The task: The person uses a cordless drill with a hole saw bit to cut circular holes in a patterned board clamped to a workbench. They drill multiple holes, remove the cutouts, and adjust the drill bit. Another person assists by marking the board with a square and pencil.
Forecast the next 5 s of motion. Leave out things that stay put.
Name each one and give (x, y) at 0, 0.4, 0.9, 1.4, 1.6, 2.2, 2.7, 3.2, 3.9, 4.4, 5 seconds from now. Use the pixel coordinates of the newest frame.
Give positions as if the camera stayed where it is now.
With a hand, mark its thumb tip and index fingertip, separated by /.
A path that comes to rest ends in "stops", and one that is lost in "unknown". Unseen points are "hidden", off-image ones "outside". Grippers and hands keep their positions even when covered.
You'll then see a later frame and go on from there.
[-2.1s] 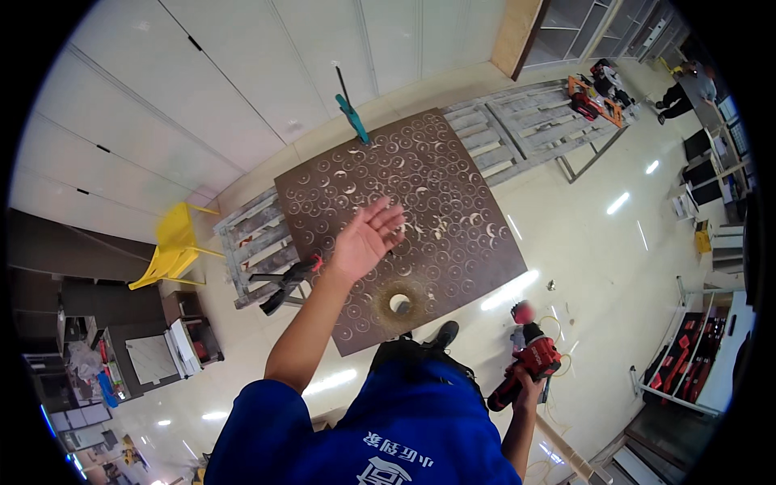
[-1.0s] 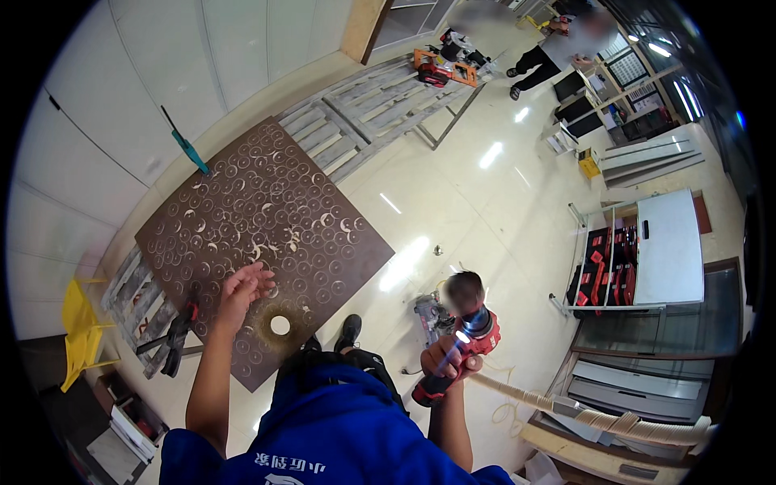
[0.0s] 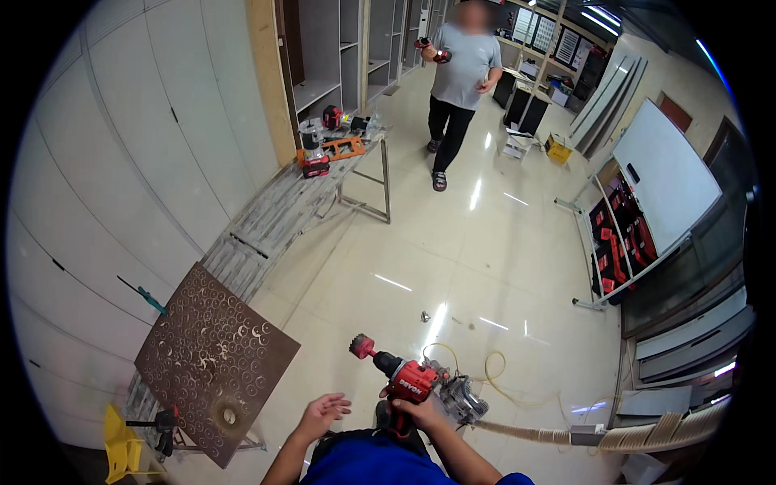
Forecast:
small red and black cordless drill: (410, 383) (408, 383) (396, 378) (350, 363) (313, 342) (252, 261) (245, 268) (252, 263) (254, 266) (255, 269) (245, 249)
red hole saw bit: (361, 347) (367, 352) (354, 353) (323, 329) (289, 309) (233, 248) (232, 243) (236, 241) (233, 249) (223, 259) (214, 241)
left hand: (340, 408)/(343, 396) (360, 420)/(361, 409) (310, 467)/(312, 467) (306, 450)/(305, 445) (295, 443)/(295, 437) (287, 443)/(288, 436) (302, 387)/(299, 384) (265, 321)/(257, 312) (250, 263)/(240, 276) (240, 260)/(235, 270) (228, 228)/(229, 234)
right hand: (393, 404)/(390, 386) (396, 405)/(391, 383) (389, 402)/(382, 383) (351, 385)/(352, 342) (324, 359)/(314, 319) (258, 278)/(252, 247) (262, 267)/(241, 252) (260, 256)/(252, 251) (275, 260)/(259, 253) (273, 264)/(263, 254) (268, 246)/(262, 243)

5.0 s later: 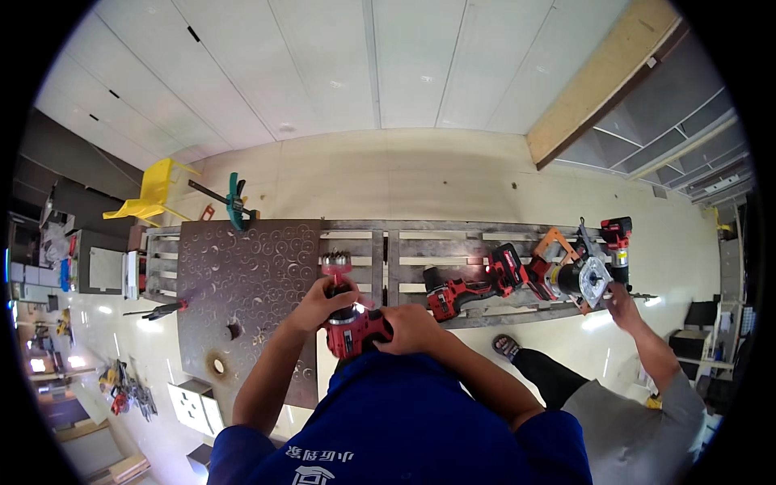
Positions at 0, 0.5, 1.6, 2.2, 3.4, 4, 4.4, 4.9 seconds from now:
small red and black cordless drill: (353, 331) (353, 341) (371, 334) (395, 328) (372, 329) (378, 336) (384, 333) (389, 331)
red hole saw bit: (336, 264) (349, 278) (350, 282) (402, 267) (381, 270) (389, 276) (394, 273) (401, 272)
left hand: (359, 293)/(355, 294) (368, 308)/(359, 312) (375, 311)/(369, 290) (395, 298)/(393, 275) (377, 298)/(377, 281) (385, 300)/(386, 284) (390, 286)/(401, 286) (397, 283)/(407, 286)
right hand: (381, 344)/(385, 321) (378, 350)/(387, 329) (394, 346)/(405, 333) (413, 343)/(430, 330) (392, 345)/(410, 335) (397, 353)/(415, 344) (405, 349)/(422, 339) (410, 347)/(428, 335)

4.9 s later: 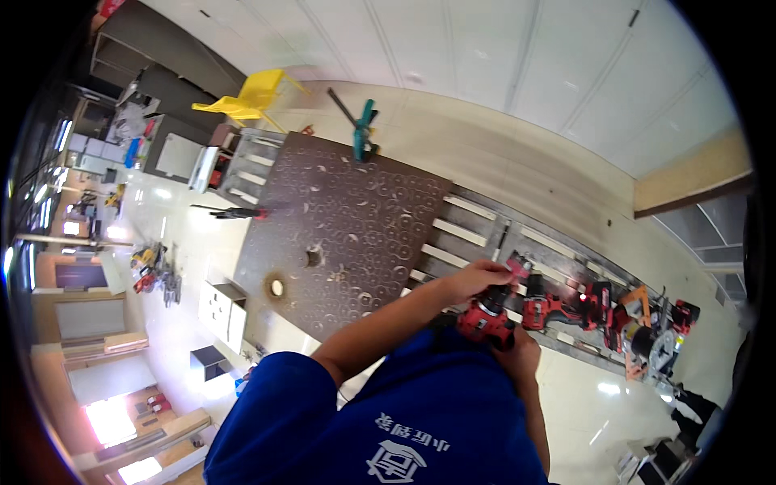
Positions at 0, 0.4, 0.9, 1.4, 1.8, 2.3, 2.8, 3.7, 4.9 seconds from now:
small red and black cordless drill: (485, 321) (485, 325) (489, 299) (476, 282) (466, 279) (485, 280) stops
red cordless drill with large battery: (555, 308) (555, 308) (555, 308) (555, 308) (555, 308) (555, 308) (551, 310) (588, 367) (670, 307)
red hole saw bit: (518, 267) (509, 244) (452, 236) (440, 242) (425, 233) (437, 239) (473, 245) (633, 304) (637, 369)
left hand: (511, 277)/(517, 283) (507, 260)/(512, 264) (448, 251)/(443, 251) (434, 254)/(438, 256) (420, 249)/(427, 247) (432, 255)/(439, 254) (470, 261)/(473, 260) (626, 334)/(635, 316) (646, 423)/(678, 363)
right hand: (490, 342)/(510, 337) (491, 345)/(509, 338) (486, 328)/(505, 323) (483, 308)/(499, 297) (472, 306)/(488, 294) (520, 313)/(525, 294) (552, 319)/(554, 294) (577, 344)/(597, 329) (613, 339)/(628, 319)

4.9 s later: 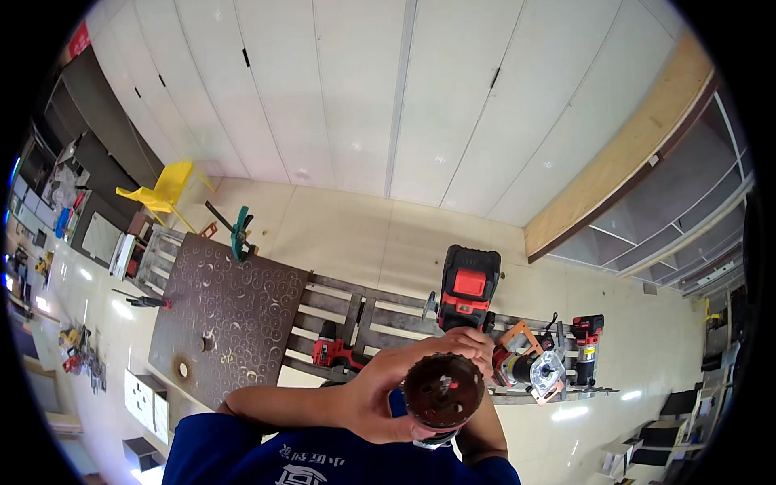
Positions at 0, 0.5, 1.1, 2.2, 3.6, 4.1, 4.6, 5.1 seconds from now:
red cordless drill with large battery: (461, 333) (488, 299) (427, 351) (419, 355) (405, 367) (401, 387) (400, 373) (398, 387)
red hole saw bit: (443, 393) (446, 360) (391, 315) (389, 286) (377, 290) (378, 292) (375, 293) (385, 316)
left hand: (439, 435)/(469, 378) (439, 425)/(446, 336) (421, 376)/(439, 335) (411, 366)/(423, 296) (417, 340)/(410, 332) (414, 368)/(411, 347) (415, 337)/(412, 330) (420, 361)/(412, 355)
right hand: (430, 373)/(441, 354) (438, 319)/(452, 316) (415, 327)/(422, 317) (415, 338)/(420, 322) (395, 349)/(411, 329) (358, 359)/(376, 326) (390, 354)/(405, 327) (393, 363)/(401, 342)

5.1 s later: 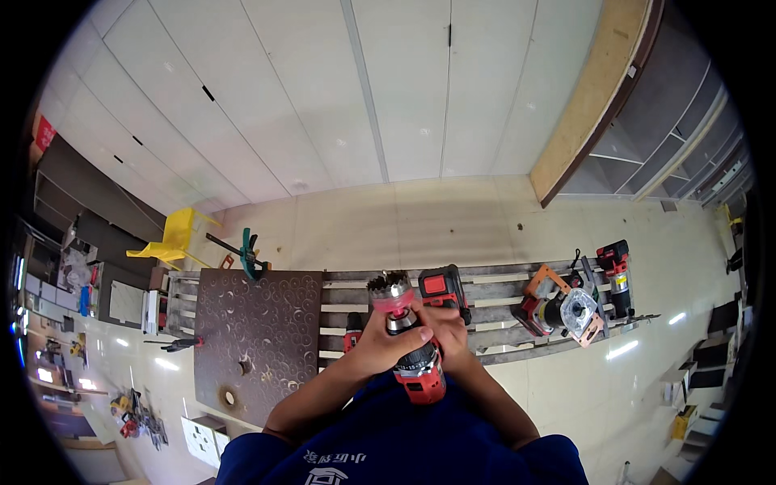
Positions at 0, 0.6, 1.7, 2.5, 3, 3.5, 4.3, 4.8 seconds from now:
red cordless drill with large battery: (421, 360) (421, 354) (412, 363) (443, 350) (338, 366) (335, 410) (451, 470) (386, 475)
red hole saw bit: (390, 292) (377, 301) (368, 309) (434, 259) (348, 277) (389, 344) (499, 424) (396, 433)
left hand: (432, 328)/(424, 324) (414, 327)/(408, 323) (402, 328)/(397, 328) (403, 364)/(396, 322) (365, 375)/(366, 345) (356, 389)/(365, 378) (510, 452)/(514, 435) outside/(410, 471)
right hand: (414, 339)/(416, 314) (421, 343)/(422, 324) (418, 353)/(418, 337) (401, 351)/(408, 330) (326, 388)/(317, 343) (359, 387)/(352, 379) (518, 409)/(514, 393) (460, 433)/(434, 426)

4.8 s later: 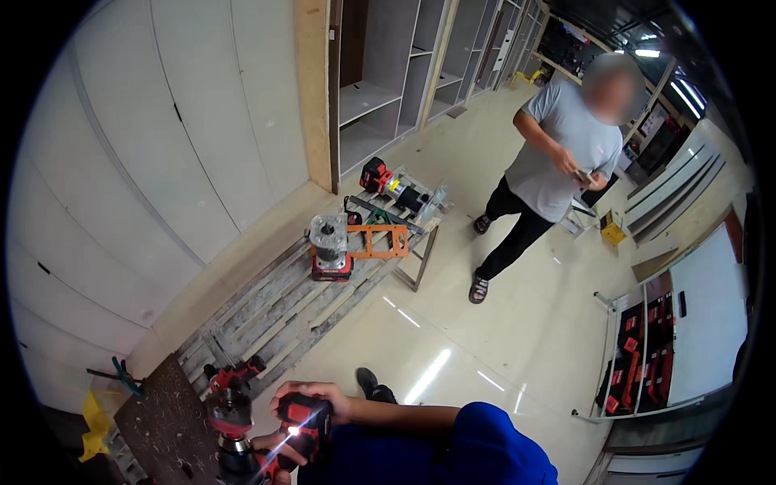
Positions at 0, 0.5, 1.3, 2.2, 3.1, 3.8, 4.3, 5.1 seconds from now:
red cordless drill with large battery: (261, 455) outside (271, 470) (281, 457) (271, 475) outside outside outside
red hole saw bit: (229, 410) (209, 456) hidden (287, 390) (269, 410) hidden hidden hidden
left hand: (271, 469)/(260, 435) outside (288, 484)/(285, 464) (298, 471)/(298, 455) outside/(281, 469) outside outside outside
right hand: (301, 388)/(278, 396) (292, 462)/(273, 461) (322, 454)/(305, 448) (331, 448)/(319, 445) (327, 468)/(317, 464) outside/(254, 484) outside outside

